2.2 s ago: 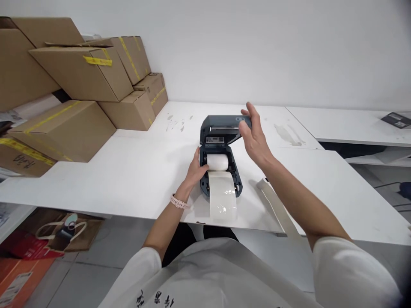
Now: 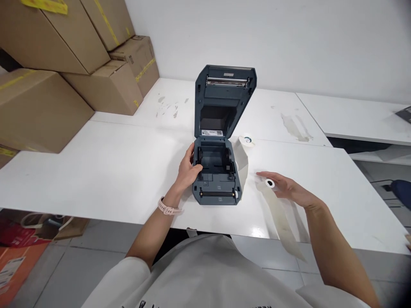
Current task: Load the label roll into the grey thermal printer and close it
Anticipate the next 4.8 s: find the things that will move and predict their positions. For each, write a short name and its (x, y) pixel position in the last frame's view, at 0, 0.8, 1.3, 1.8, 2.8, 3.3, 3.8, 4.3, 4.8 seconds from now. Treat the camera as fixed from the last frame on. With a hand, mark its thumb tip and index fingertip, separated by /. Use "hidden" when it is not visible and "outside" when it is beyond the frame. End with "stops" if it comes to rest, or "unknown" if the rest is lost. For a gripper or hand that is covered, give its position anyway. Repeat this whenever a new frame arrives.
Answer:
grey thermal printer with hinged lid: (216, 139) (217, 138) (215, 141) (215, 140) (216, 140) (222, 155) (217, 168) stops
small narrow white label roll: (268, 185) (212, 163) stops
left hand: (203, 166)/(196, 142) (202, 167)/(195, 143) (203, 167)/(196, 143) (205, 166)/(196, 142) (207, 164)/(196, 142) (178, 146)/(189, 142) (208, 178)/(199, 162) (204, 205)/(205, 216) (216, 211)/(213, 227)
right hand: (271, 193)/(260, 177) (212, 165)/(209, 161) (211, 222)/(208, 193) (210, 205)/(206, 191) (237, 180)/(247, 142) (267, 103)/(239, 112) (229, 181)/(245, 161) (230, 182)/(239, 162) (221, 174)/(238, 149)

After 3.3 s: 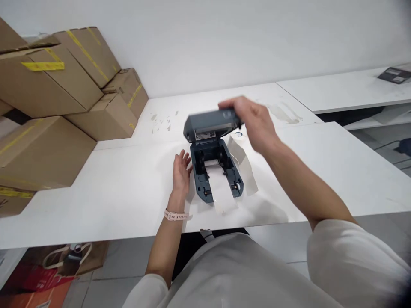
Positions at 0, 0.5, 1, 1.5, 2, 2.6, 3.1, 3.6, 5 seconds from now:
grey thermal printer with hinged lid: (213, 151) (215, 166) (215, 167) (215, 167) (217, 160) (208, 142) (211, 142) (210, 144) (210, 138)
large wide white label roll: (238, 137) (238, 137) (238, 137) (238, 137) (238, 137) (238, 137) (238, 137) (238, 137) (210, 158)
small narrow white label roll: (211, 164) (211, 164) (211, 164) (211, 164) (211, 164) (211, 164) (211, 166) (271, 159) hidden
left hand: (175, 154)/(185, 149) (207, 177)/(197, 165) (209, 202)/(213, 214) (222, 205)/(224, 223) (176, 152)/(178, 150) (205, 163)/(190, 146) (203, 166)/(185, 145) (202, 165)/(187, 145) (205, 165)/(188, 144)
right hand: (235, 98)/(217, 111) (227, 175)/(239, 154) (228, 175)/(234, 156) (218, 170)/(230, 144) (236, 180)/(248, 142) (206, 87)/(210, 60) (211, 170)/(202, 167) (270, 164)/(267, 160) (209, 168)/(198, 156)

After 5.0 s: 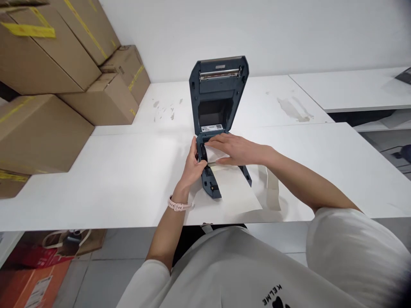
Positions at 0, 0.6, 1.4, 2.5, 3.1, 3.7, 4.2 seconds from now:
grey thermal printer with hinged lid: (218, 130) (218, 131) (217, 131) (224, 159) (222, 162) (222, 160) (221, 140)
left hand: (211, 158)/(194, 135) (208, 158)/(200, 137) (205, 169)/(193, 158) (218, 185)/(205, 171) (227, 216)/(224, 226) (213, 189)/(198, 169) (198, 144)/(191, 131)
right hand: (216, 162)/(205, 148) (218, 210)/(212, 178) (271, 60)/(259, 55) (238, 177)/(237, 151) (227, 166)/(238, 136) (246, 172)/(245, 154) (257, 107)/(258, 74)

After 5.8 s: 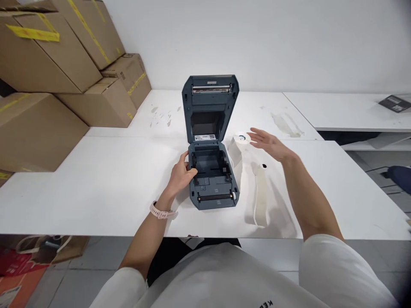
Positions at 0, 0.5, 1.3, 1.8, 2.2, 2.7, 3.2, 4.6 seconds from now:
grey thermal printer with hinged lid: (211, 144) (210, 143) (207, 142) (207, 143) (207, 144) (210, 145) (213, 170) (215, 167)
small narrow white label roll: (262, 168) (246, 159) (209, 169) stops
left hand: (194, 171)/(191, 152) (194, 171)/(191, 152) (199, 169)/(191, 148) (203, 168)/(196, 148) (204, 168)/(193, 146) (181, 152)/(183, 145) (206, 183)/(193, 163) (169, 151)/(174, 154)
right hand: (253, 144)/(250, 130) (239, 171)/(228, 161) (214, 207)/(203, 191) (211, 209)/(201, 190) (225, 181)/(219, 161) (264, 105)/(233, 107) (226, 182)/(236, 159) (239, 194)/(243, 163)

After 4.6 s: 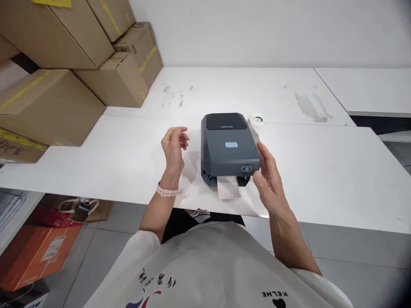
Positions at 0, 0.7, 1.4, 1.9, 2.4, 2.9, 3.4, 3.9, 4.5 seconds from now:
grey thermal printer with hinged lid: (228, 146) (223, 122) (224, 124) (224, 123) stops
large wide white label roll: (257, 122) (257, 122) (257, 122) (257, 122) (257, 122) (259, 113) (219, 145) stops
small narrow white label roll: (220, 150) (220, 150) (260, 159) (271, 145) stops
left hand: (182, 128)/(187, 132) (215, 149)/(203, 129) (208, 151)/(198, 129) (208, 151)/(197, 128) (208, 151)/(198, 128) (209, 152)/(197, 129) (208, 152)/(198, 129) (208, 152)/(201, 129) (208, 151)/(203, 128)
right hand: (251, 172)/(259, 142) (239, 89)/(238, 69) (262, 165)/(246, 158) (271, 148)/(267, 140) (257, 133)/(252, 116) (257, 130)/(257, 120) (220, 153)/(214, 140) (219, 192)/(212, 167) (215, 192)/(210, 164)

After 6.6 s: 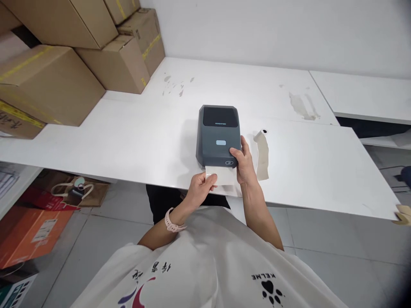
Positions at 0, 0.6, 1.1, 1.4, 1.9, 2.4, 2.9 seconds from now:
grey thermal printer with hinged lid: (219, 135) (218, 134) (222, 127) (221, 107) (220, 106) (220, 108) (221, 110)
large wide white label roll: (216, 129) (216, 129) (216, 129) (216, 129) (216, 129) (214, 129) (258, 101)
left hand: (218, 173)/(209, 187) (201, 153)/(194, 138) (193, 142)/(196, 125) (199, 123)/(195, 112) (203, 134)/(199, 120) stops
right hand: (230, 145)/(242, 130) (222, 139)/(241, 116) (244, 138)/(248, 118) (251, 63)/(264, 36) (241, 47)/(254, 20) (211, 140)/(197, 114) (252, 106)/(258, 84)

